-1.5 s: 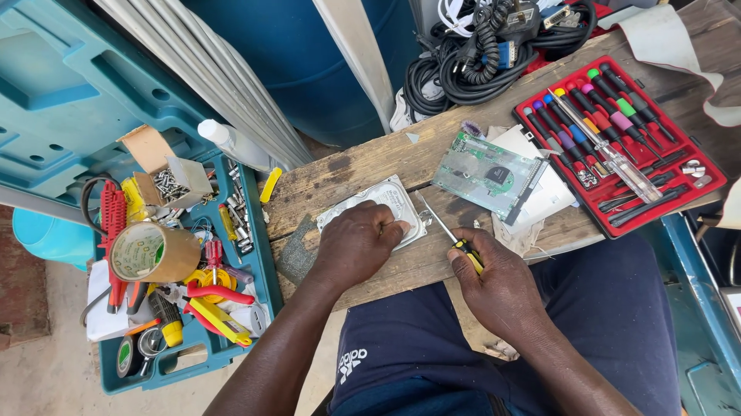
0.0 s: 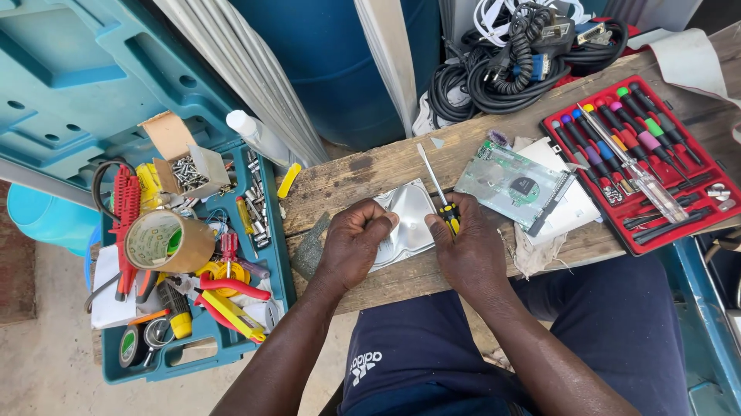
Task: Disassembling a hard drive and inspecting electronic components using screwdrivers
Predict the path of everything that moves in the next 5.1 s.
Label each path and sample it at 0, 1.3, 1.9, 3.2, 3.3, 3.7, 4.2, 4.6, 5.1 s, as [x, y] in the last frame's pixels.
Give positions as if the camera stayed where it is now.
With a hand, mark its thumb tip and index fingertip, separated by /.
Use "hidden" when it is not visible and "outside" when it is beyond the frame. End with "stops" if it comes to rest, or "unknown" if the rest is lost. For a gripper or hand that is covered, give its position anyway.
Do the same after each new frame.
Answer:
yellow and black flathead screwdriver: [446, 206] [435, 200] [412, 178] [381, 193] [384, 197] [381, 197] [381, 195] [400, 244] [423, 251]
silver-backed hard drive label sticker: [399, 222] [390, 228] [379, 228] [334, 225] [334, 229] [321, 230] [255, 240] [325, 258] [369, 280]
left hand: [390, 217]/[384, 235] [407, 212]/[389, 196] [369, 205]/[370, 228] [306, 197]/[316, 212] [307, 202]/[317, 219] [280, 218]/[293, 226] [209, 231]/[237, 228] [289, 242]/[305, 225] [333, 271]/[349, 272]
right hand: [432, 213]/[447, 200] [427, 216]/[437, 195] [401, 187]/[416, 170] [380, 212]/[387, 193] [380, 212]/[387, 194] [375, 211]/[386, 195] [376, 208]/[389, 194] [372, 243]/[376, 249] [392, 285]/[402, 260]

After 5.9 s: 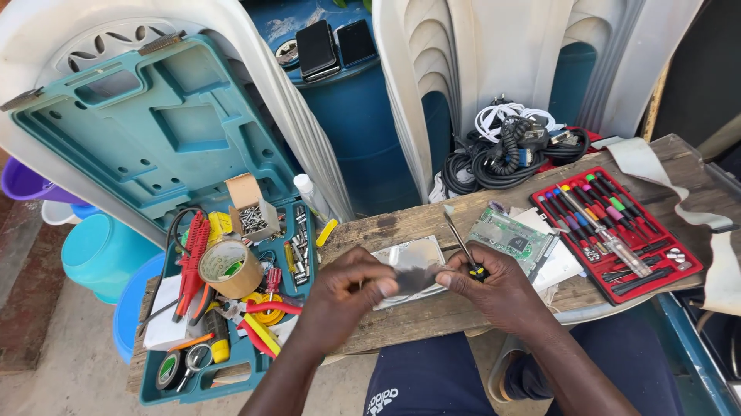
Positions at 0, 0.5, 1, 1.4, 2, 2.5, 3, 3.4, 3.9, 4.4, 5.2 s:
yellow and black flathead screwdriver: [472, 263] [508, 233] [520, 185] [562, 117] [590, 18] [577, 7] outside [569, 9] [555, 2] [558, 107] [475, 269]
silver-backed hard drive label sticker: [410, 277] [450, 255] [466, 202] [500, 151] [519, 34] [516, 24] [499, 25] [511, 19] [505, 20] [508, 30] [508, 30]
left hand: [393, 284]/[399, 279] [442, 306]/[449, 291] [448, 226]/[451, 212] [477, 134]/[477, 139] [502, 12]/[506, 11] [499, 4]/[499, 10] [505, 33]/[512, 21] [495, 6]/outside [498, 27]/[511, 11] [430, 98]/[434, 85] [407, 305]/[386, 249]
right hand: [440, 275]/[448, 278] [480, 236]/[464, 222] [485, 181]/[483, 176] [519, 114]/[528, 112] [559, 10]/[564, 14] [549, 2]/[559, 8] [536, 1]/outside [539, 12]/[545, 1] [531, 6]/outside [531, 100]/[530, 109] [472, 281]/[477, 256]

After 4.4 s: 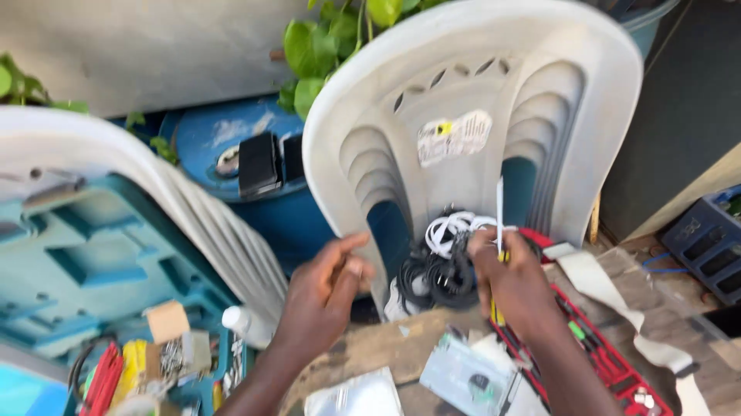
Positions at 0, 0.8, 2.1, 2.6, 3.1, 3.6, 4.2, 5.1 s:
yellow and black flathead screwdriver: [500, 251] outside outside stops
pink and black precision screwdriver: [567, 358] [567, 358] [567, 358] [567, 358] [553, 354] outside outside outside
left hand: [358, 262]/[367, 235] outside/[329, 396] outside/[335, 391] outside/[336, 392] outside/[337, 389] [353, 413]/[365, 406] outside [365, 415]/[375, 409]
right hand: [472, 243]/[473, 248] outside/[432, 402] [629, 366]/[628, 354] [586, 353]/[582, 335] [572, 358]/[559, 345] outside [344, 415]/[348, 407] [345, 407]/[360, 397]

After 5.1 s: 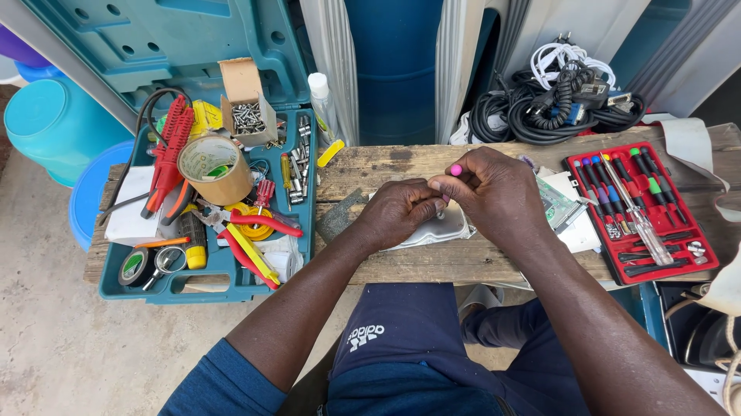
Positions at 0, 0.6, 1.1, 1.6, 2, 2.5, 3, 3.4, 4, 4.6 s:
pink and black precision screwdriver: [447, 192] [433, 193] [450, 194] [447, 194] [453, 194] [464, 197] [485, 205] [510, 209] [480, 211] [513, 218]
left hand: [441, 199]/[449, 199] [447, 201]/[438, 196] [455, 211]/[440, 209] [448, 213]/[445, 207] [452, 218]/[448, 196] [438, 221]/[440, 217] [444, 216]/[435, 216] [438, 221]/[434, 220] [442, 214]/[437, 214] [440, 215]/[435, 214]
right hand: [435, 179]/[451, 175] [422, 186]/[426, 181] [446, 196]/[446, 182] [443, 183]/[440, 172] [447, 184]/[446, 174] [464, 176]/[460, 158] [506, 191]/[504, 170] [534, 191]/[548, 176] [480, 196]/[495, 176] [526, 202]/[546, 181]

